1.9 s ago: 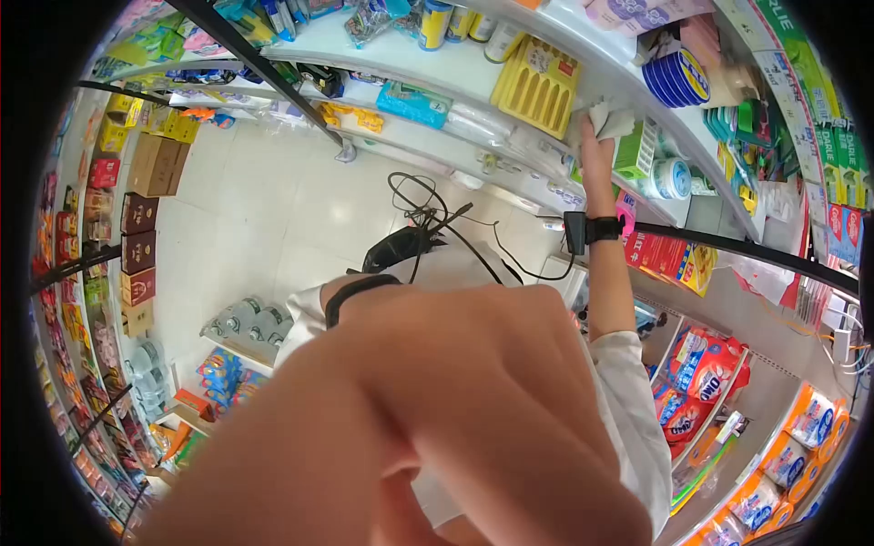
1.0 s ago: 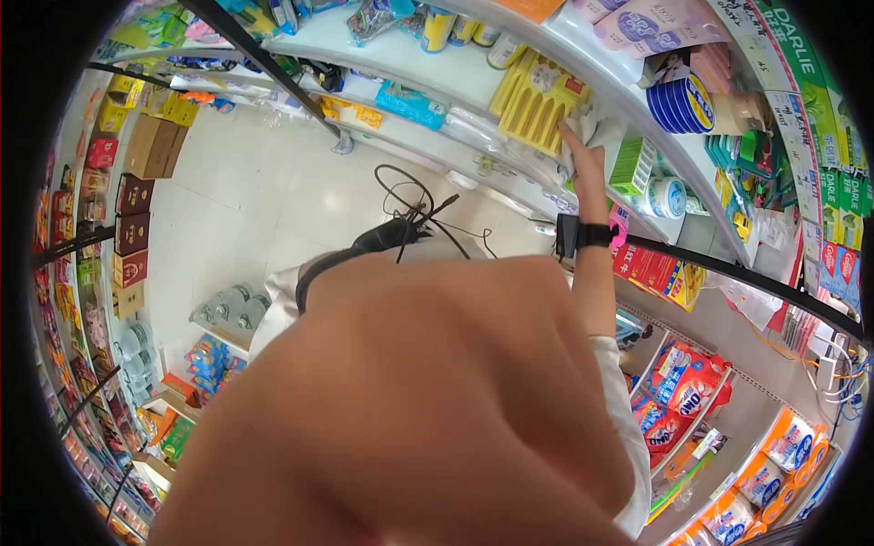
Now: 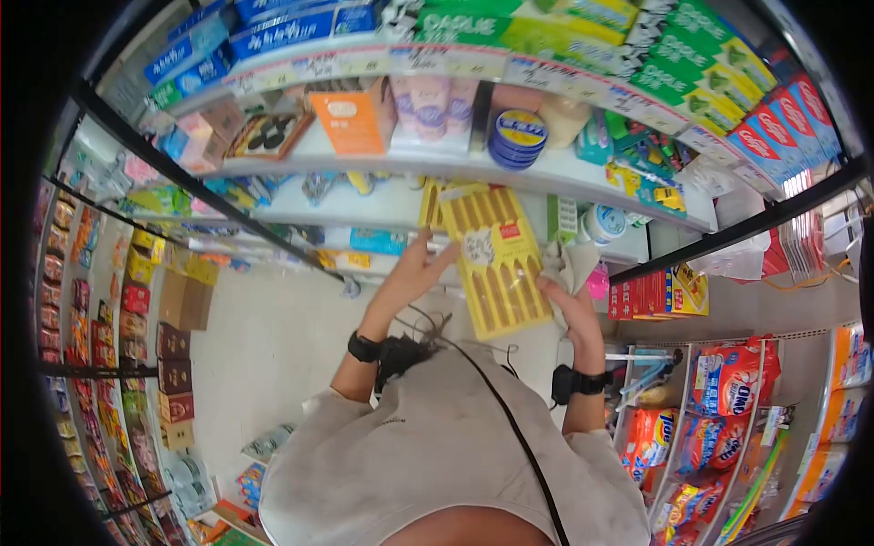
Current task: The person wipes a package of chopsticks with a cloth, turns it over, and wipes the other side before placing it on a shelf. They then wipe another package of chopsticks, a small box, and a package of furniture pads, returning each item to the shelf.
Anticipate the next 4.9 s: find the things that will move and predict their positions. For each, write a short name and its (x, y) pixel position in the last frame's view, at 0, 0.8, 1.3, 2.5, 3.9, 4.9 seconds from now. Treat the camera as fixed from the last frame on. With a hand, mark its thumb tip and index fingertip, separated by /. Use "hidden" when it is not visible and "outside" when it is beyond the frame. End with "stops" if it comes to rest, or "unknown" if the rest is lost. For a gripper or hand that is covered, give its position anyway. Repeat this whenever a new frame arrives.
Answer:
grey cleaning cloth: (571, 265) (543, 314) (487, 309) (392, 391) (456, 419) (680, 440)
yellow chopsticks package: (494, 259) (510, 322) (455, 366) (356, 352) (393, 310) (630, 367)
left hand: (455, 247)/(450, 231) (520, 327)/(499, 285) (463, 379)/(452, 326) (310, 379)/(300, 335) (376, 429)/(365, 361) (656, 434)/(654, 403)
right hand: (541, 281)/(553, 253) (523, 329)/(537, 287) (463, 317)/(472, 278) (360, 405)/(373, 370) (436, 430)/(436, 401) (665, 446)/(679, 422)

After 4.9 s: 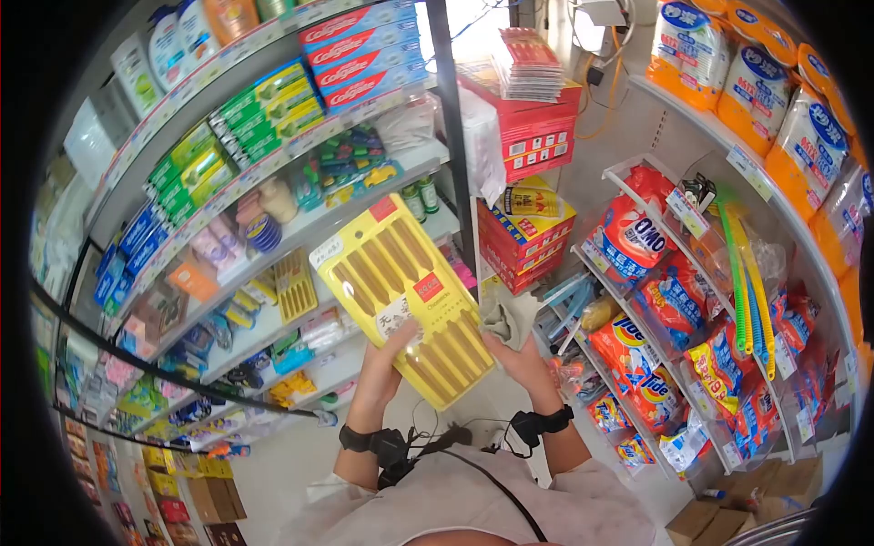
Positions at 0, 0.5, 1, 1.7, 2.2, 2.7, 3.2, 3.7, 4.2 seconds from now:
grey cleaning cloth: (508, 317) (544, 226) (577, 135) (575, 63) (586, 96) (533, 141) (340, 271) (292, 305) (300, 305)
yellow chopsticks package: (406, 300) (478, 156) (528, 83) (528, 48) stops
left hand: (408, 323)/(410, 305) (438, 225)/(415, 180) (505, 112)/(495, 85) (528, 67)/(511, 51) (515, 75)/(492, 56) (451, 172)/(457, 176) (314, 302)/(325, 301) (274, 325)/(277, 321) (292, 319)/(290, 312)
right hand: (485, 333)/(490, 304) (506, 226)/(534, 194) (554, 140)/(568, 113) (564, 70)/(576, 60) (573, 103)/(586, 86) (527, 154)/(538, 125) (339, 291)/(344, 257) (293, 316)/(296, 296) (306, 316)/(302, 300)

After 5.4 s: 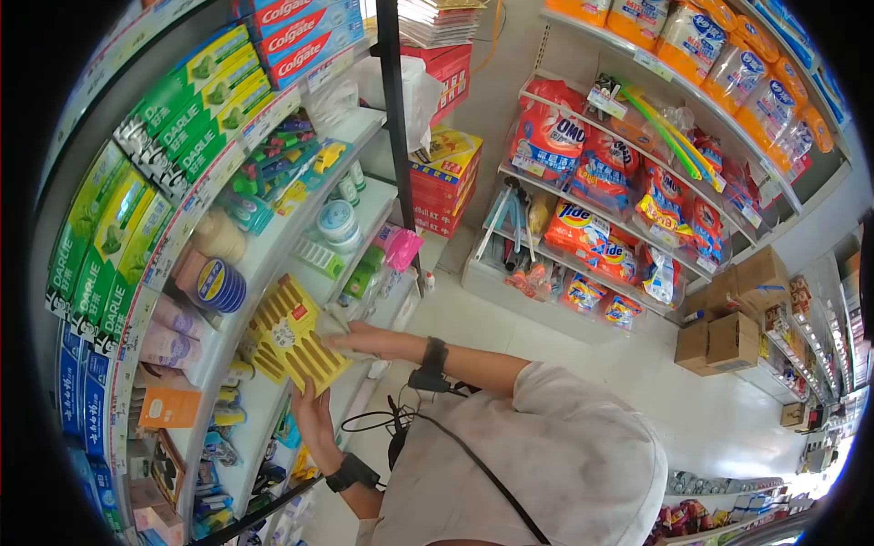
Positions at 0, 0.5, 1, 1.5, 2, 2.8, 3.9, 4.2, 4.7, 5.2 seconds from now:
grey cleaning cloth: (341, 332) (392, 294) (439, 257) (414, 246) (452, 202) (492, 222) (333, 347) (312, 319) (379, 312) (497, 263)
yellow chopsticks package: (299, 334) (349, 322) (420, 263) (439, 286) (457, 289) (460, 233) (366, 328) (320, 365) (305, 373) (417, 230)
left hand: (305, 379)/(304, 367) (349, 335)/(344, 323) (440, 291)/(412, 265) (448, 316)/(425, 278) (468, 327)/(449, 281) (475, 259)/(433, 231) (323, 350)/(332, 314) (276, 389)/(285, 337) (275, 401)/(278, 354) (438, 296)/(416, 266)
right hand: (327, 336)/(328, 339) (392, 310)/(381, 301) (447, 263)/(444, 224) (419, 267)/(407, 214) (444, 213)/(445, 193) (491, 234)/(466, 231) (343, 369)/(283, 323) (327, 357)/(295, 292) (385, 360)/(367, 321) (496, 293)/(478, 262)

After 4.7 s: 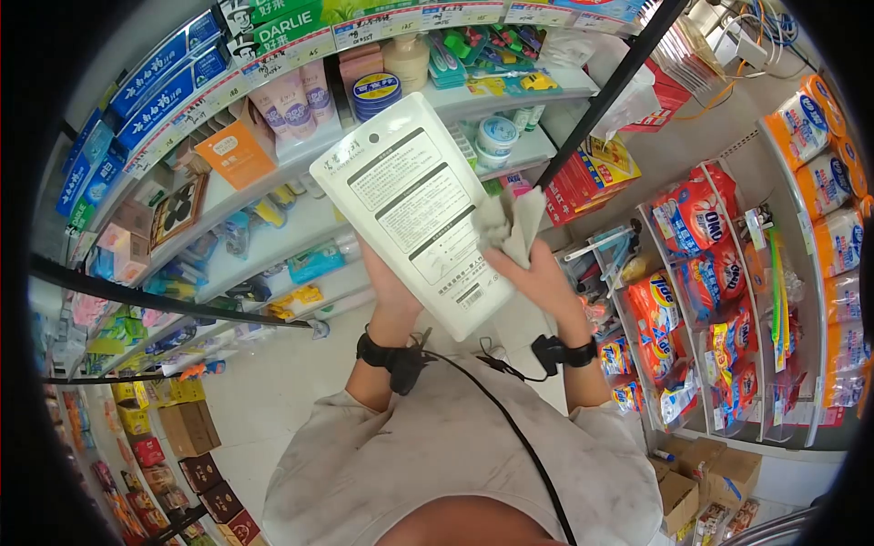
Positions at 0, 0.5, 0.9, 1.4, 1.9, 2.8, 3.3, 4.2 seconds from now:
grey cleaning cloth: (511, 222) (618, 266) (664, 279) (675, 239) (705, 211) (738, 111) (731, 85) (762, 135)
yellow chopsticks package: (414, 216) (581, 179) (626, 228) (631, 185) (679, 119) (719, 51) (707, 43) (698, 45)
left hand: (358, 218)/(396, 184) (585, 246)/(575, 212) (635, 239)/(633, 226) (648, 234)/(635, 202) (663, 177)/(656, 134) (725, 79)/(716, 57) (706, 52)/(685, 34) (702, 92)/(696, 84)
right hand: (485, 263)/(491, 222) (599, 288)/(607, 253) (648, 287)/(677, 252) (665, 243)/(668, 226) (679, 205)/(702, 191) (723, 101)/(739, 92) (718, 81)/(732, 73) (748, 122)/(749, 120)

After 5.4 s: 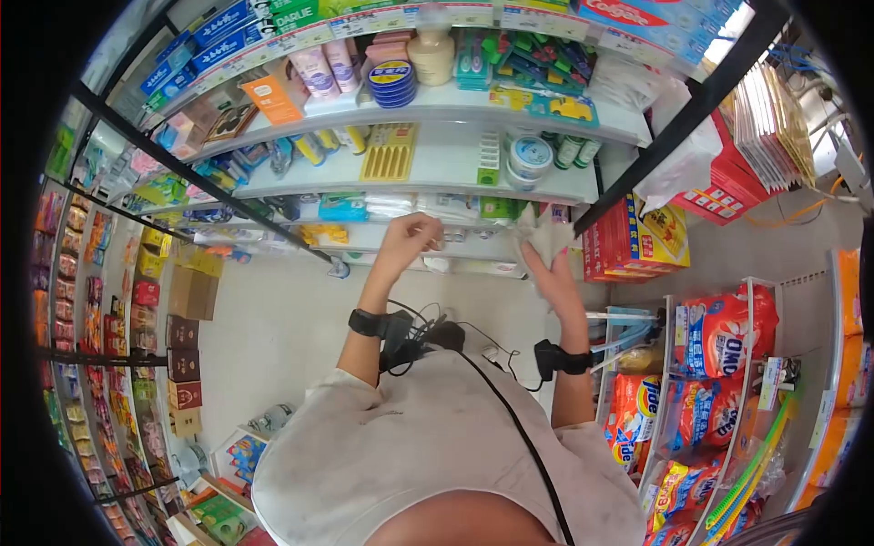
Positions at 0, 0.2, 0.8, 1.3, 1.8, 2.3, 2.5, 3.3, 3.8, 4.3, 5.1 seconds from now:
grey cleaning cloth: (544, 235) (489, 230) (417, 168) (407, 163) (442, 181) (387, 219) (396, 268) (490, 280) (364, 306) (278, 363) (289, 390)
yellow chopsticks package: (389, 152) (389, 152) (389, 152) (382, 162) (387, 170) (379, 191) (394, 234) (416, 361) (346, 337) (301, 308) (322, 343)
left hand: (437, 226)/(442, 229) (372, 210)/(379, 206) (361, 173)/(359, 170) (352, 156)/(363, 162) (372, 160)/(383, 155) (365, 206)/(372, 188) (386, 256)/(390, 229) (399, 400)/(405, 351) (344, 385)/(336, 327) (271, 316)/(298, 311) (288, 345)/(311, 338)
right hand: (526, 249)/(527, 244) (473, 239)/(476, 231) (413, 156)/(429, 167) (404, 150)/(424, 156) (424, 183)/(438, 177) (377, 235)/(391, 209) (382, 287)/(395, 256) (472, 292)/(481, 272) (346, 326)/(359, 287) (291, 392)/(275, 357) (301, 409)/(289, 384)

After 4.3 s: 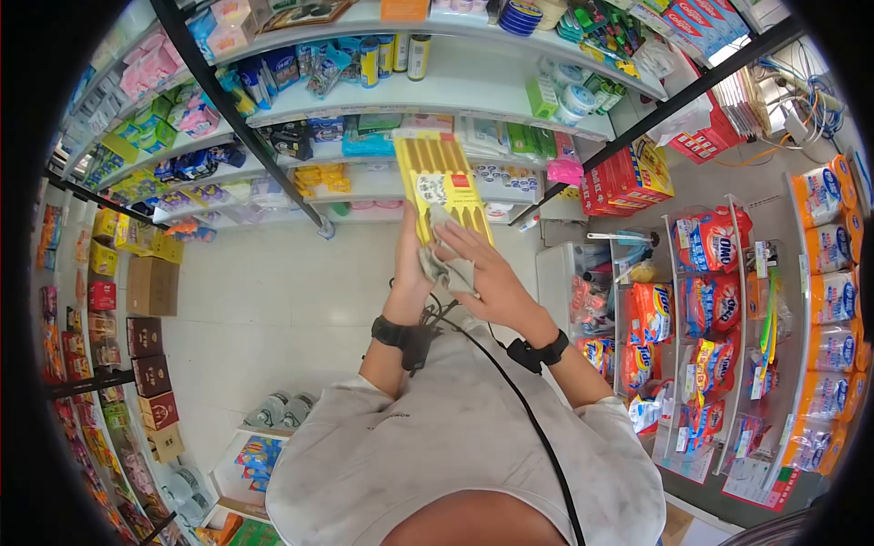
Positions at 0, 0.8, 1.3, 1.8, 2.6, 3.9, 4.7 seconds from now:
grey cleaning cloth: (440, 253) (440, 293) (588, 297) (636, 275) (508, 348) (607, 402) (587, 393)
yellow chopsticks package: (444, 194) (434, 250) (555, 284) (576, 333) (481, 314) (584, 415) (572, 434)
left hand: (408, 203)/(440, 198) (393, 257)/(420, 246) (547, 286)/(549, 278) (573, 340)/(569, 327) (447, 357)/(418, 332) (590, 416)/(586, 391) (569, 441)/(573, 412)
right hand: (455, 290)/(441, 243) (455, 316)/(443, 283) (586, 294)/(575, 285) (639, 273)/(632, 260) (499, 364)/(502, 332) (602, 415)/(604, 390) (586, 396)/(594, 371)

